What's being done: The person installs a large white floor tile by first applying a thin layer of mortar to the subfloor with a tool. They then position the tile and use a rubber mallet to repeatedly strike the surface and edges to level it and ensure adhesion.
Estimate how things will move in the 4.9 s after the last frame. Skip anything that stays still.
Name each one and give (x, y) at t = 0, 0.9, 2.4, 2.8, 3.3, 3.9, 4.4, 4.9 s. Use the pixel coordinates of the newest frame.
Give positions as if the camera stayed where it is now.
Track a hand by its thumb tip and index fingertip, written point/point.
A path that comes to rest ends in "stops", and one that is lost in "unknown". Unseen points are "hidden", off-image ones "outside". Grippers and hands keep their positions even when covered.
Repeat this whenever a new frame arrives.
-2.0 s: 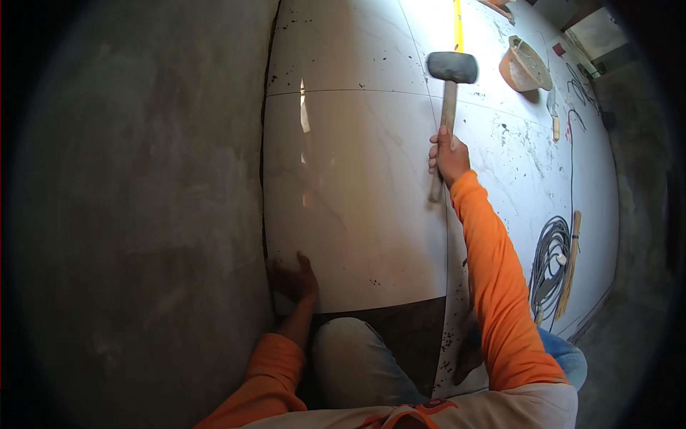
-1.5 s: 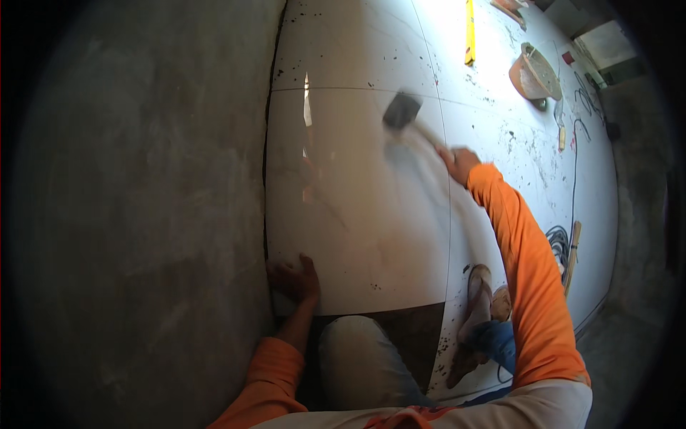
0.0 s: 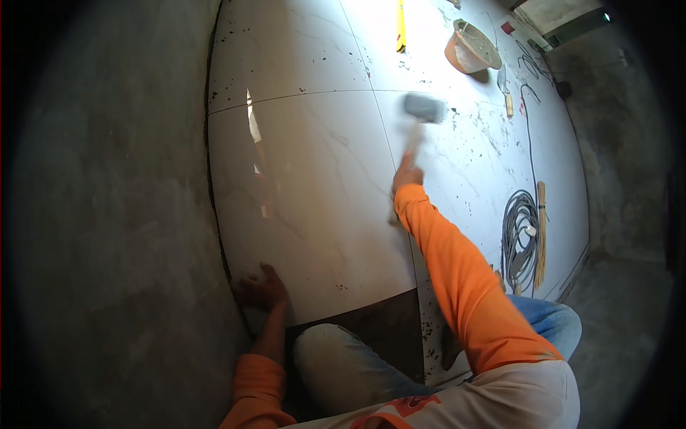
rubber mallet with wooden handle: (419, 122) (327, 132) (362, 158) (444, 116) stops
left hand: (262, 264)/(252, 280) (258, 269)/(247, 283) (324, 203)/(300, 185) (324, 205)/(297, 186) (320, 213)/(295, 192) stops
right hand: (399, 151)/(402, 172) (341, 168)/(356, 183) (395, 179)/(397, 180) (422, 137)/(440, 129) (362, 116)/(369, 96) stops

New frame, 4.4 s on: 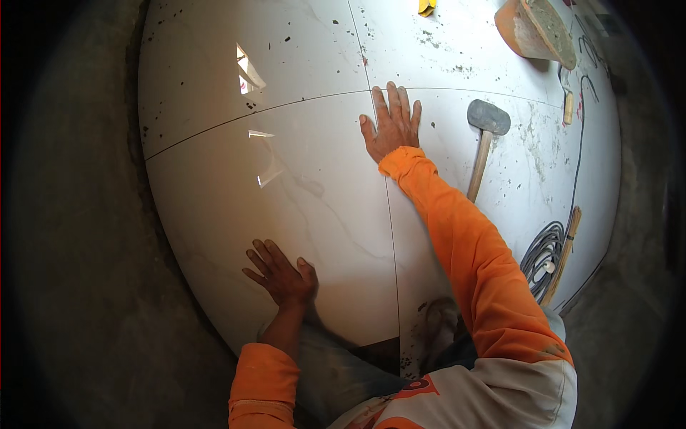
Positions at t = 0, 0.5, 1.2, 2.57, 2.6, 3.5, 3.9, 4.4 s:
rubber mallet with wooden handle: (487, 134) (487, 134) (487, 134) (486, 130) (487, 128) (351, 297) (339, 222) (322, 252)
left hand: (301, 262)/(267, 241) (303, 262)/(267, 241) (313, 257)/(278, 239) (269, 198)/(233, 177) (261, 187)/(224, 166) unknown
right hand: (363, 119)/(377, 90) (356, 121)/(373, 91) (197, 169)/(205, 126) (475, 162)/(495, 166) (480, 165)/(498, 168) (370, 254)/(383, 238) (393, 232)/(397, 226) (379, 258)/(380, 248)

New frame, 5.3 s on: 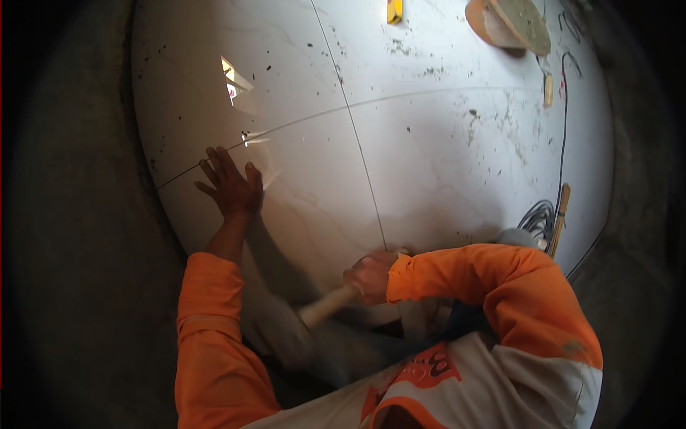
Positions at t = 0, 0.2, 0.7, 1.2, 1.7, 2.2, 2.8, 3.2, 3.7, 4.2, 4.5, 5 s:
rubber mallet with wooden handle: (305, 319) (318, 286) (321, 269) (340, 252) (343, 243) (340, 236) (310, 306) (332, 256) (342, 269) (346, 298) (337, 234) (340, 239)
right hand: (366, 291)/(358, 284) (367, 269)/(359, 261) (370, 270)/(366, 262) (386, 245)/(381, 237) (379, 256)/(369, 245) (380, 254)/(369, 247) (371, 269)/(362, 261) (360, 284)/(350, 278) (368, 267)/(359, 260) (374, 268)/(370, 261) (378, 252)/(372, 244) (379, 254)/(375, 246)

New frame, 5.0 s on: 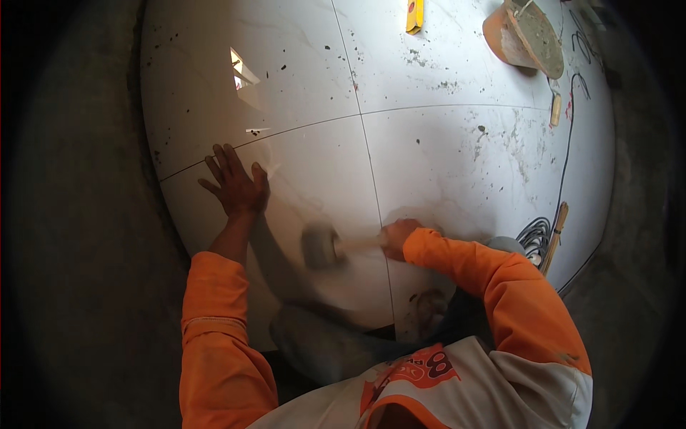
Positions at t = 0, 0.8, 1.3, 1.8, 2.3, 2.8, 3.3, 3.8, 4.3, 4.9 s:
rubber mallet with wooden handle: (338, 246) (350, 261) (354, 250) (344, 248) (336, 260) (339, 277) (332, 244) (325, 217) (327, 245) (334, 261)
left hand: (256, 167)/(225, 146) (255, 168)/(224, 148) (250, 162)/(210, 156) unknown
right hand: (376, 263)/(372, 254) (391, 254)/(394, 248) (390, 256)/(391, 249) (382, 260)/(380, 254) (373, 255)/(372, 245) (367, 262)/(365, 256) (371, 255)/(377, 250) (353, 248)/(363, 242) (357, 254)/(372, 243) (365, 273)/(385, 264)

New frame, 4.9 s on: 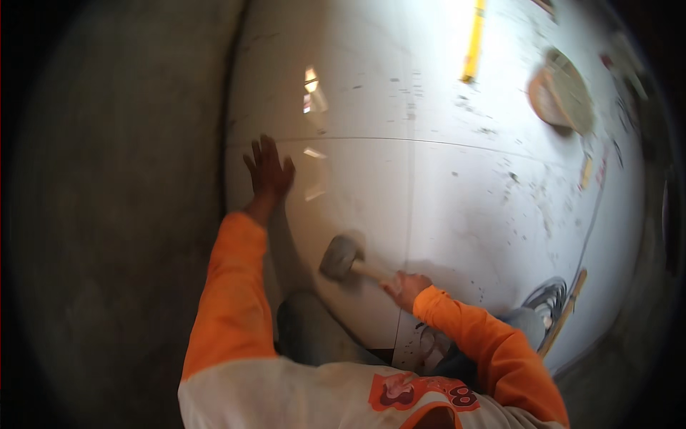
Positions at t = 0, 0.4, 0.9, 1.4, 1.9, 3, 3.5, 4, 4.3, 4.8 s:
rubber mallet with wooden handle: (356, 266) (344, 307) (363, 288) (380, 281) (386, 258) (380, 250) (478, 156) (494, 134) stops
left hand: (295, 158)/(269, 138) (357, 179)/(354, 146) (394, 174)/(398, 147) (402, 167)/(402, 139) (401, 166)/(402, 139) (395, 159)/(398, 136) (396, 165)/(393, 135) (399, 174)/(402, 146) (439, 215)/(433, 184) (416, 167)/(398, 143)
right hand: (382, 283)/(401, 283) (381, 305)/(394, 292) (385, 324)/(398, 310) (399, 308)/(411, 296) (400, 288)/(417, 283) (410, 273)/(425, 271) (484, 187)/(491, 197) (456, 158)/(474, 142) stops

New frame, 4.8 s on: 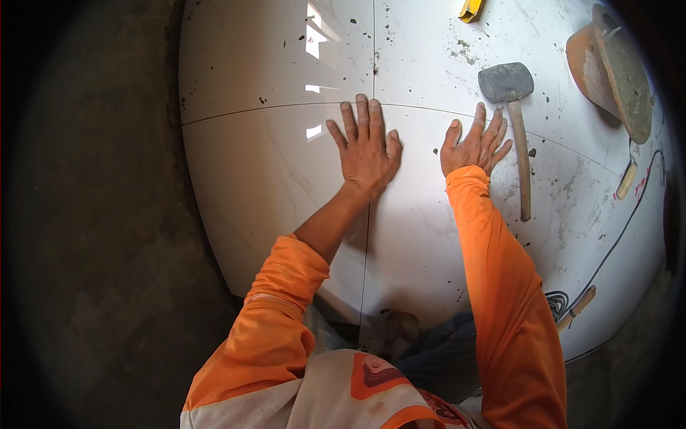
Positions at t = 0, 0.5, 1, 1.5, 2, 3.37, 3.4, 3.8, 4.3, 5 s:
rubber mallet with wooden handle: (513, 104) (513, 104) (513, 104) (515, 90) (418, 228) (304, 277) (294, 287) (315, 287) (306, 326) (298, 267)
left hand: (393, 136)/(370, 103) (440, 172)/(449, 140) (410, 232)/(410, 201) (352, 154)/(331, 119) (374, 150)/(380, 115) (360, 142)/(363, 102) (360, 142)/(363, 102) unknown
right hand: (457, 125)/(481, 107) (459, 126)/(482, 107) (454, 121)/(479, 105) (518, 135)/(535, 129) (426, 248)/(443, 235) (339, 298)/(361, 284) (330, 303)/(352, 288) (345, 303)/(356, 276) (340, 318)/(350, 294) (333, 289)/(360, 273)

